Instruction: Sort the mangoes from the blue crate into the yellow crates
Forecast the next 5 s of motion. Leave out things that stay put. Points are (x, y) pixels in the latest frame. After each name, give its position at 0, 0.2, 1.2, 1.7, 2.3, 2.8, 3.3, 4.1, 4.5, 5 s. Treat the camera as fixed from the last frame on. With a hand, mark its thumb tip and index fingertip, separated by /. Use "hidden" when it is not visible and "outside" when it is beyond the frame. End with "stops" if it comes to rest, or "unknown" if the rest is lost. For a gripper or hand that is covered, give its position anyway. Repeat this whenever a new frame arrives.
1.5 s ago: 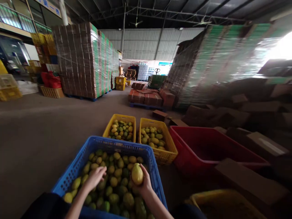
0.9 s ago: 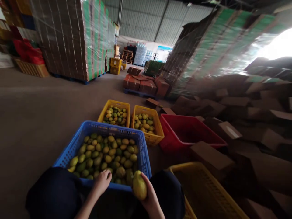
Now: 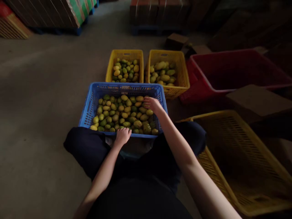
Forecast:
large wrinkled green mango: (138, 124) (141, 121) (165, 96) (162, 98) (154, 94) (148, 95) (148, 98) (148, 104) (148, 103) (146, 106)
round yellow-green mango: hidden hidden hidden hidden (119, 98) (117, 93) (127, 98) (134, 106) stops
left hand: (130, 130)/(128, 132) (130, 130)/(128, 132) (128, 123)/(128, 125) unknown
right hand: (146, 98)/(144, 99) (133, 122)/(133, 119) (172, 85)/(160, 88) (165, 89)/(160, 90) (159, 87)/(154, 88) (154, 92)/(147, 93) unknown

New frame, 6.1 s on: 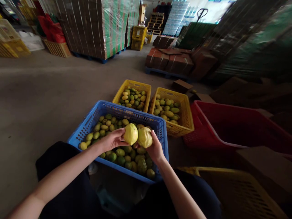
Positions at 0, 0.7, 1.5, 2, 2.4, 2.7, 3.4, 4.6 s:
large wrinkled green mango: (145, 137) (130, 134) (114, 127) (123, 138) (120, 134) (123, 134) (117, 146) (102, 127)
round yellow-green mango: (130, 134) (123, 140) (138, 137) (135, 145) (131, 142) (136, 140) (143, 153) (130, 132)
left hand: (126, 131)/(129, 131) (123, 130)/(129, 125) (112, 117)/(119, 120) (121, 126)/(127, 131) (117, 126)/(123, 125) (120, 127)/(126, 127) (123, 131)/(121, 141) (97, 122)/(103, 119)
right hand: (151, 130)/(141, 131) (128, 140)/(133, 126) (129, 143)/(137, 131) (124, 147)/(132, 137) (133, 139)/(132, 134) (138, 132)/(135, 135) (147, 139)/(137, 148) (131, 122)/(128, 124)

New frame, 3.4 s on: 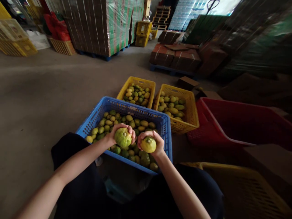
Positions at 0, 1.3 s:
large wrinkled green mango: (123, 137) (107, 121)
round yellow-green mango: (148, 144) (134, 126)
left hand: (129, 124)/(127, 133) (103, 116)/(109, 114)
right hand: (152, 131)/(142, 139) (136, 117)/(133, 119)

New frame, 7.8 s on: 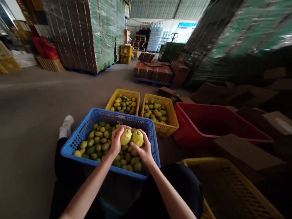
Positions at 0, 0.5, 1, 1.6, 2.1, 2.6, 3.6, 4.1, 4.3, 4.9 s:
small yellow-green mango: (125, 137) (127, 140) (125, 141) (122, 139) (123, 137) (119, 141) (119, 141) (116, 145) (117, 146) (117, 142)
ridged yellow-green mango: (137, 139) (141, 142) (138, 143) (137, 140) (137, 138) (136, 142) (137, 138) (136, 141) (135, 145) (138, 139)
left hand: (123, 128)/(129, 131) (129, 135)/(133, 135) (126, 133)/(130, 135) (122, 128)/(125, 131) (120, 134)/(123, 131) (116, 132)/(120, 131) (115, 135)/(120, 133) (115, 137)/(118, 135) (113, 135)/(118, 137) (112, 138)/(120, 135)
right hand: (130, 143)/(136, 131) (131, 146)/(138, 134) (129, 146)/(135, 134) (129, 143)/(134, 133) (139, 132)/(137, 132) (140, 132)/(134, 134) (140, 131)/(135, 133) (141, 131)/(134, 133) (138, 135)/(132, 136) (142, 134)/(135, 132)

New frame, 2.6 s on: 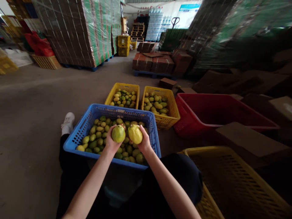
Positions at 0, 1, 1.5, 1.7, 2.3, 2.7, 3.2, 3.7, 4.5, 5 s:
small yellow-green mango: (118, 134) (119, 135) (116, 138) (117, 139) (117, 135) (116, 136) (115, 138) (116, 139) (119, 102) hidden
ridged yellow-green mango: (136, 134) (136, 131) (136, 134) (134, 138) (137, 131) (134, 133) (133, 136) (133, 138) (142, 133) (138, 135)
left hand: (116, 126)/(119, 124) (115, 129)/(119, 127) (114, 130)/(117, 129) (112, 129)/(117, 130) (112, 132)/(120, 129) (113, 134)/(117, 128) (112, 133)/(115, 128) (113, 131)/(115, 128) (112, 99)/(117, 103) (109, 152)/(107, 154)
right hand: (139, 125)/(133, 127) (139, 124)/(135, 125) (140, 124)/(134, 126) (137, 128)/(132, 129) (142, 126)/(135, 125) (138, 128)/(134, 126) (137, 128)/(132, 126) (136, 129)/(131, 127) (145, 127)/(142, 125) (141, 129)/(138, 127)

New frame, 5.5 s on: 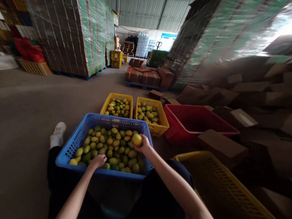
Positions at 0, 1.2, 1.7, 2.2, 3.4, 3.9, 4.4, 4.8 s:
smooth dull yellow mango: hidden hidden hidden hidden (136, 132) (136, 133) (135, 132) (128, 137)
pale green mango: hidden (114, 157) (114, 157) (114, 157) (114, 157) (114, 157) (109, 157) (115, 141)
left hand: (106, 158)/(106, 161) (106, 166)/(104, 166) unknown
right hand: (140, 132)/(138, 133) (140, 131)/(139, 129) (139, 128)/(138, 127) (136, 128)/(135, 128) (136, 126)/(136, 128) (136, 126)/(135, 128) (134, 127)/(134, 127) (126, 142)/(127, 132)

